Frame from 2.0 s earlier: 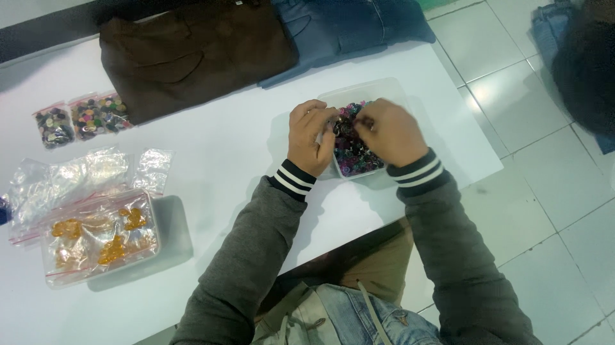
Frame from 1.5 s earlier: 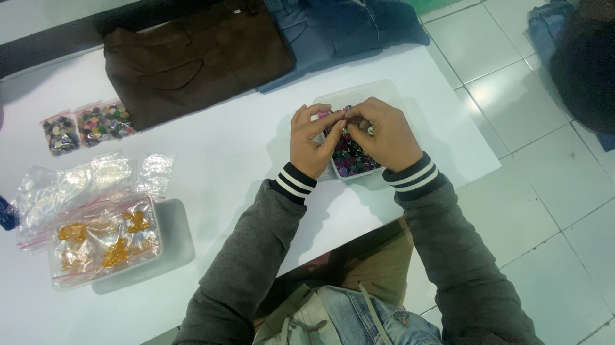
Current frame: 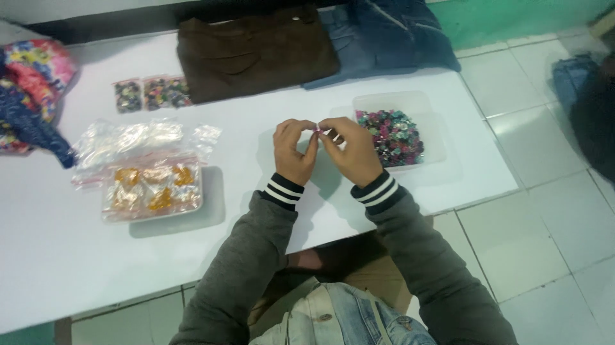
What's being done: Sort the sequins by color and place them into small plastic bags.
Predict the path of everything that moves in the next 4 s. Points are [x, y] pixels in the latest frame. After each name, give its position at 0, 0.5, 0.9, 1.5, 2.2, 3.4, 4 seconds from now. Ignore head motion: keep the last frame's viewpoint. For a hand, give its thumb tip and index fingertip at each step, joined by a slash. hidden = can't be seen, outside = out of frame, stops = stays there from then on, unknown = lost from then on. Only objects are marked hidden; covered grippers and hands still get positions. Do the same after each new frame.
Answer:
pink sequins: [318, 129] [275, 134] [272, 139] [276, 134] stops
left hand: [316, 132]/[317, 126] [270, 142]/[271, 136] [270, 144]/[268, 132] [296, 180]/[263, 157] [353, 189]/[353, 171] [364, 112]/[367, 112] [369, 125]/[371, 122]
right hand: [321, 135]/[317, 126] [280, 137]/[272, 122] [278, 141]/[273, 119] [297, 172]/[296, 151] [381, 191]/[373, 174] [406, 129]/[404, 128] [403, 132]/[398, 126]

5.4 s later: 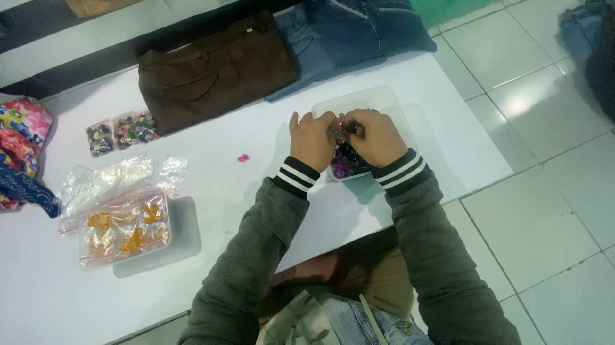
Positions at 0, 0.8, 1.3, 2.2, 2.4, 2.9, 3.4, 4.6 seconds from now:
pink sequins: [244, 158] [244, 158] [244, 158] [238, 159] [237, 157] [235, 157] [234, 157] [246, 142]
pink sequins: [341, 123] [261, 153] [247, 163] hidden hidden hidden hidden hidden
left hand: [330, 132]/[334, 127] [261, 156]/[261, 148] [244, 169]/[245, 166] [237, 170]/[232, 154] [234, 166]/[229, 154] [236, 164]/[234, 152] [236, 164]/[235, 152] [285, 195]/[282, 199]
right hand: [350, 132]/[342, 123] [265, 157]/[262, 153] [250, 165]/[251, 161] [246, 162]/[244, 150] [247, 158]/[246, 154] [247, 157]/[243, 156] [246, 156]/[241, 150] [295, 191]/[289, 177]

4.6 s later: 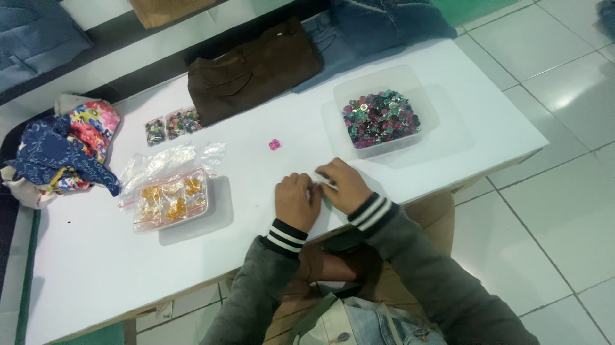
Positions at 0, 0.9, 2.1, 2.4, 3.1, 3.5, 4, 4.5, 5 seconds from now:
left hand: [313, 188]/[311, 190] [380, 119]/[380, 113] [366, 103]/[375, 97] [372, 102]/[379, 96] [381, 86]/[383, 81] [380, 89]/[378, 86] [369, 97]/[377, 92] [377, 91]/[383, 82] [372, 88]/[373, 84]
right hand: [322, 184]/[317, 171] [400, 112]/[393, 106] [393, 98]/[383, 90] [394, 96]/[383, 76] [388, 90]/[382, 75] [379, 104]/[374, 96] [395, 93]/[384, 82] [392, 86]/[386, 62] [382, 93]/[374, 87]

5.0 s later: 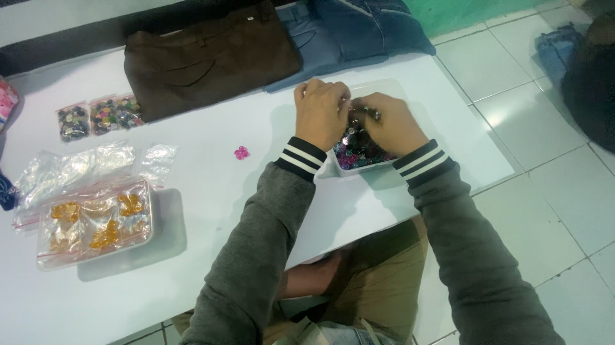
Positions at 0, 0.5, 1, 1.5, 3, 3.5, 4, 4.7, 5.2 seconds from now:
pink sequins: hidden hidden [344, 103] [317, 107] [232, 154] hidden hidden hidden hidden
left hand: [346, 103]/[347, 98] [340, 109]/[341, 106] [336, 110]/[338, 103] [316, 113]/[317, 103] [222, 161]/[221, 147] [225, 159]/[222, 154] [257, 161]/[255, 178] [338, 100]/[347, 97] [342, 100]/[352, 95]
right hand: [357, 111]/[350, 103] [358, 123]/[355, 126] [351, 107]/[344, 100] [320, 107]/[314, 103] [242, 152]/[239, 141] [245, 149]/[243, 143] [276, 167]/[296, 189] [361, 110]/[358, 104] [358, 92]/[352, 86]

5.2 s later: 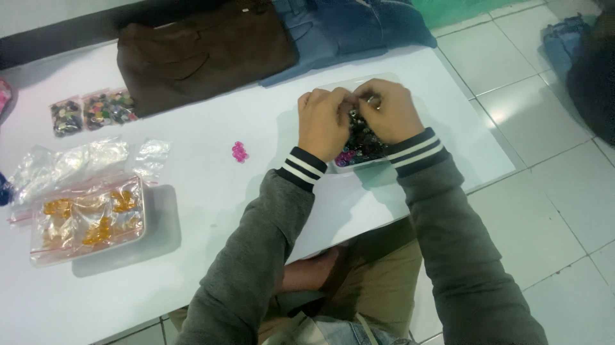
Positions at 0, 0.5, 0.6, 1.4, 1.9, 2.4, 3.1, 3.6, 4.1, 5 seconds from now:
pink sequins: hidden hidden hidden hidden hidden hidden hidden [359, 102] [296, 123] [250, 151]
left hand: [343, 108]/[353, 103] [356, 103]/[355, 98] [353, 104]/[355, 99] [350, 106]/[354, 104] [350, 107]/[353, 103] [350, 106]/[352, 102] [349, 107]/[352, 101] [352, 103]/[357, 97] [294, 129]/[294, 118] [245, 155]/[243, 152]
right hand: [360, 100]/[354, 93] [374, 86]/[371, 83] [388, 82]/[383, 79] [381, 101]/[374, 85] [378, 122]/[370, 112] [373, 124]/[366, 114] [371, 113]/[369, 104] [362, 103]/[357, 97] [305, 122]/[294, 118] [255, 148]/[255, 148]

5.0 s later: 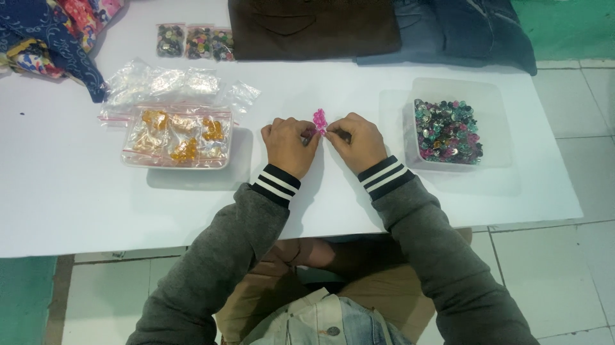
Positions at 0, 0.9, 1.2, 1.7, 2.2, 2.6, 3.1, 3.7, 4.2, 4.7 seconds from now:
small clear plastic bag: [243, 97] [243, 97] [243, 97] [243, 97] [243, 97] [241, 102] [283, 85] [333, 66] [337, 83] [326, 83]
left hand: [315, 135]/[313, 132] [316, 138]/[316, 115] [316, 136]/[317, 118] [299, 155]/[292, 129] [301, 162]/[268, 132] [300, 166]/[269, 138] [308, 139]/[291, 121] [322, 79]/[323, 80] [332, 93]/[336, 95] [332, 93]/[331, 93]
right hand: [329, 131]/[328, 131] [320, 138]/[329, 108] [320, 135]/[320, 114] [320, 134]/[329, 108] [273, 119]/[270, 107] [256, 113]/[253, 109] [302, 83]/[299, 86] [335, 82]/[336, 77] [340, 82]/[334, 86] [327, 85]/[325, 86]

